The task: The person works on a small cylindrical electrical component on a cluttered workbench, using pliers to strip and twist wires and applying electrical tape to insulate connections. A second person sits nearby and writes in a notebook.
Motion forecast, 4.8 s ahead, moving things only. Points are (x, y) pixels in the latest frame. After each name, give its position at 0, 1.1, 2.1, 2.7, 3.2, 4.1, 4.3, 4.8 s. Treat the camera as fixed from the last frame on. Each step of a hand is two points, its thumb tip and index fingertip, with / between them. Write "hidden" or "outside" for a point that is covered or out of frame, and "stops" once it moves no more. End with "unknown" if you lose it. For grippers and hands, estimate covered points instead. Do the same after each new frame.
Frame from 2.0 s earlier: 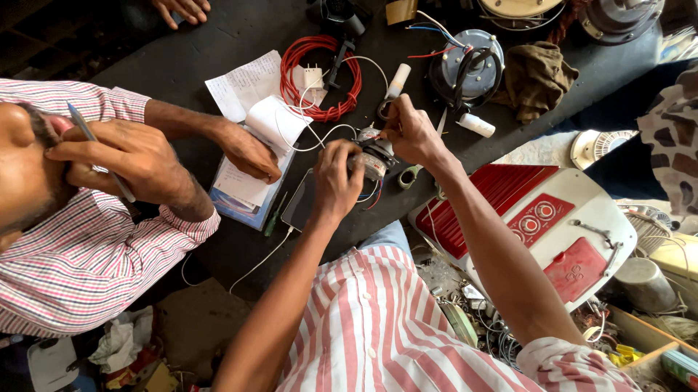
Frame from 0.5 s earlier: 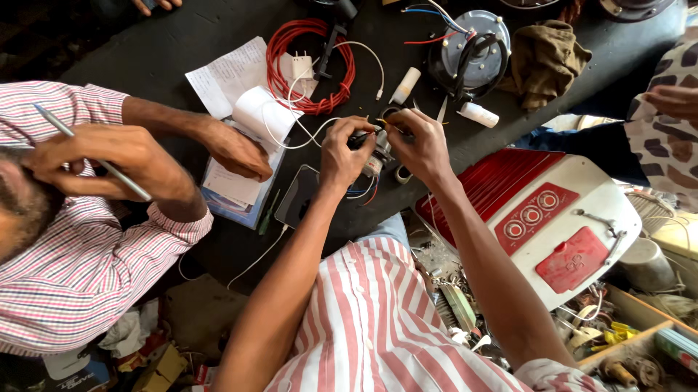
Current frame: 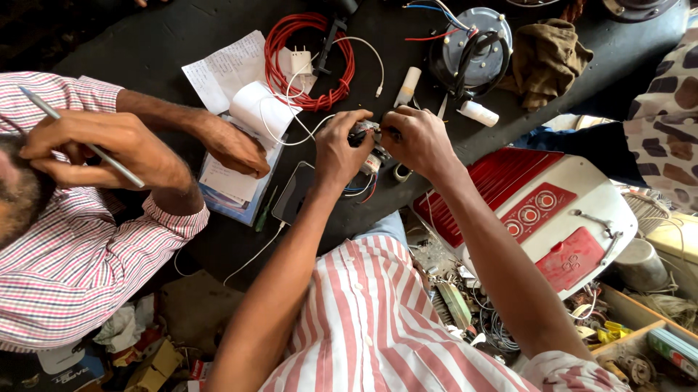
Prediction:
left hand: (371, 132)/(368, 113) (377, 107)/(369, 124) (356, 110)/(353, 114) (367, 135)/(362, 119) (365, 133)/(367, 118) (365, 133)/(363, 132) (362, 130)/(362, 131) (362, 142)/(362, 134)
right hand: (383, 135)/(385, 128) (383, 130)/(384, 120) (385, 127)/(386, 122) (377, 133)/(379, 126) (372, 138)/(373, 128) (378, 137)/(377, 129) (378, 138)/(379, 131) (389, 150)/(373, 132)

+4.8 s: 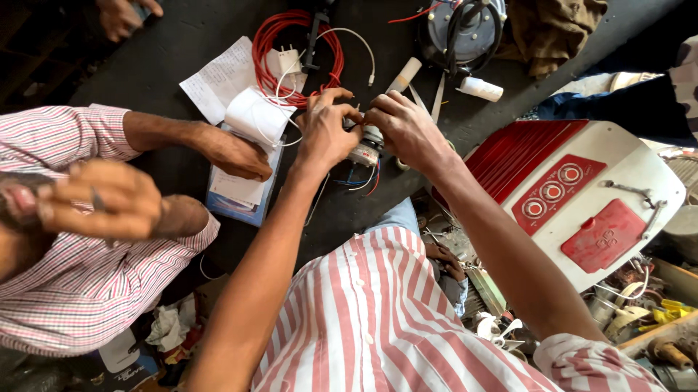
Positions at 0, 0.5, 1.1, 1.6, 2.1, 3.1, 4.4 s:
left hand: (359, 131)/(358, 123) (366, 126)/(361, 116) (357, 116)/(358, 118) (355, 115)/(356, 113) (354, 117)/(355, 114) (363, 124)/(365, 118) (355, 125)/(364, 118)
right hand: (385, 137)/(365, 120) (374, 132)/(372, 118) (380, 125)/(375, 118) (367, 133)/(369, 115) (377, 127)/(370, 119) (382, 128)/(370, 120) (379, 123)/(372, 119)

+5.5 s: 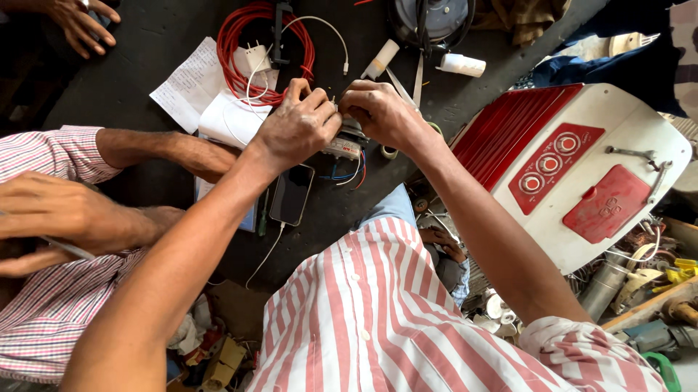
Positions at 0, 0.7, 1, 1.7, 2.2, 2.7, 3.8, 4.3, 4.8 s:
white capacitor with black lead: (382, 59) (383, 59) (382, 59) (373, 57) (378, 66) (380, 65) (372, 65) stops
left hand: (328, 124)/(325, 122) (334, 122)/(330, 115) (336, 123)/(333, 119) (339, 108)/(330, 116) (328, 119)/(340, 104) (333, 124)/(334, 120) (327, 121)/(333, 116) (334, 110)/(331, 116) (321, 120)/(335, 106)

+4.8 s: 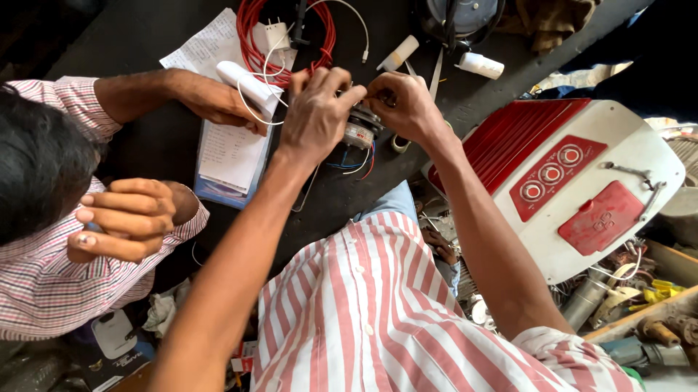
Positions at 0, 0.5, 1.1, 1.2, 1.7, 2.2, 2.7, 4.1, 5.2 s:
left hand: (344, 101)/(361, 88) (352, 101)/(354, 98) (360, 93)/(351, 91) (355, 83)/(341, 83) (346, 105)/(356, 94) (357, 90)/(354, 91) (342, 101)/(358, 90) (345, 98)/(356, 92) (349, 90)/(345, 79)

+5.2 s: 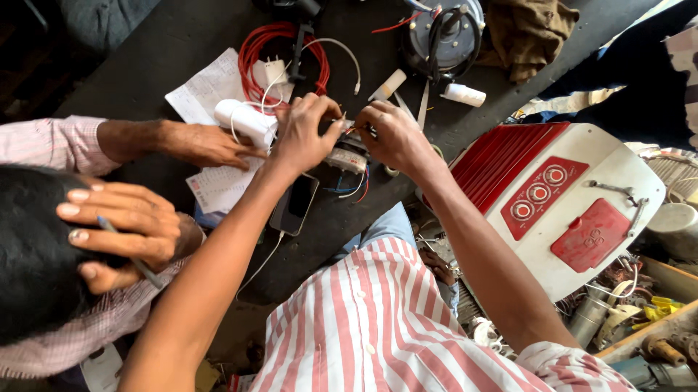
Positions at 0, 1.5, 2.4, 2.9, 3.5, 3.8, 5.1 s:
small silver cylindrical motor with wires: (349, 152) (351, 152) (352, 153) (349, 152) (356, 151) (362, 146) (355, 146)
left hand: (341, 124)/(337, 114) (347, 138)/(345, 128) (348, 135)/(347, 128) (349, 132)/(348, 118) (351, 134)/(356, 122) (367, 117)/(365, 106) (331, 127)/(326, 115)
right hand: (362, 132)/(359, 124) (362, 133)/(360, 124) (364, 126)/(368, 113) (358, 118)/(352, 109) (388, 109)/(389, 96) (387, 154)/(385, 143) (400, 139)/(400, 131)

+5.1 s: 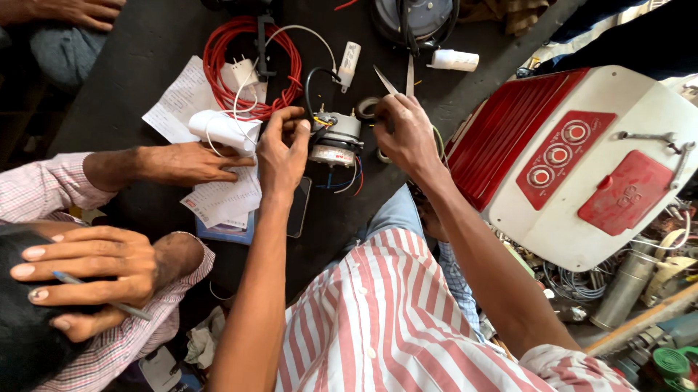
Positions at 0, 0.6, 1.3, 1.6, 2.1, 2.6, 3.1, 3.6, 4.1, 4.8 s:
small silver cylindrical motor with wires: (335, 139) (326, 151) stops
roll of black electrical tape: (370, 109) (357, 187) (349, 246) (342, 270) (325, 275) (312, 288) (318, 270) (326, 268) (329, 257) hidden
left hand: (304, 124)/(298, 111) (369, 200)/(369, 186) (367, 260)/(358, 260) (350, 280)/(341, 281) (347, 297)/(341, 281) (335, 312)/(319, 295) (350, 293)/(337, 255) (358, 287)/(347, 249) (344, 272)/(334, 246) (347, 388)/(368, 373)
right hand: (382, 124)/(381, 115) (401, 181)/(398, 170) (401, 248)/(403, 240) (396, 263)/(397, 261) (381, 294)/(361, 246) (354, 295)/(345, 278) (357, 278)/(359, 268) (340, 271)/(322, 241) (362, 259)/(356, 252) (488, 390)/(484, 380)

